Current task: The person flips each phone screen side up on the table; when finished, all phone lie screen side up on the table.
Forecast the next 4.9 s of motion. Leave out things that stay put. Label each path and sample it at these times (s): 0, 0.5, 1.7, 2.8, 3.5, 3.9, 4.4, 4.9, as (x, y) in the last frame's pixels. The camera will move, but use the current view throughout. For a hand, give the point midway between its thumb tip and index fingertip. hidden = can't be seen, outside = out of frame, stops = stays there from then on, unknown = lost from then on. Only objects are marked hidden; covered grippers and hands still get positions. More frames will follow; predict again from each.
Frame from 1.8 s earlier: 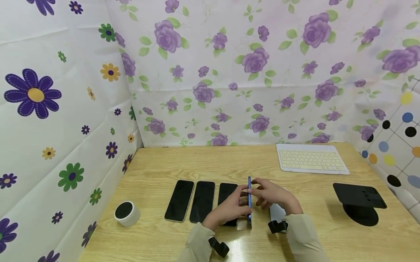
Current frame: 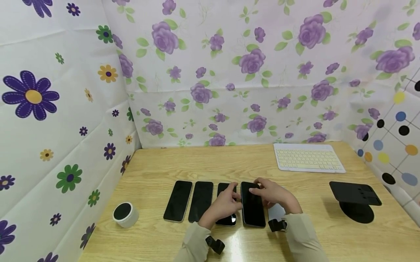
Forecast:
left hand: (237, 191) (240, 193) (251, 187) (276, 209) (273, 214) (273, 212) (275, 211) (278, 203)
right hand: (248, 185) (247, 184) (266, 173) (275, 185) (274, 186) (275, 185) (276, 184) (275, 181)

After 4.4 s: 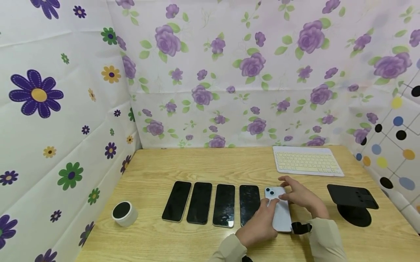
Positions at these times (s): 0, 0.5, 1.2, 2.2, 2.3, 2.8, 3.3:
left hand: (274, 213) (276, 205) (275, 203) (271, 200) (271, 200) (273, 206) (266, 200)

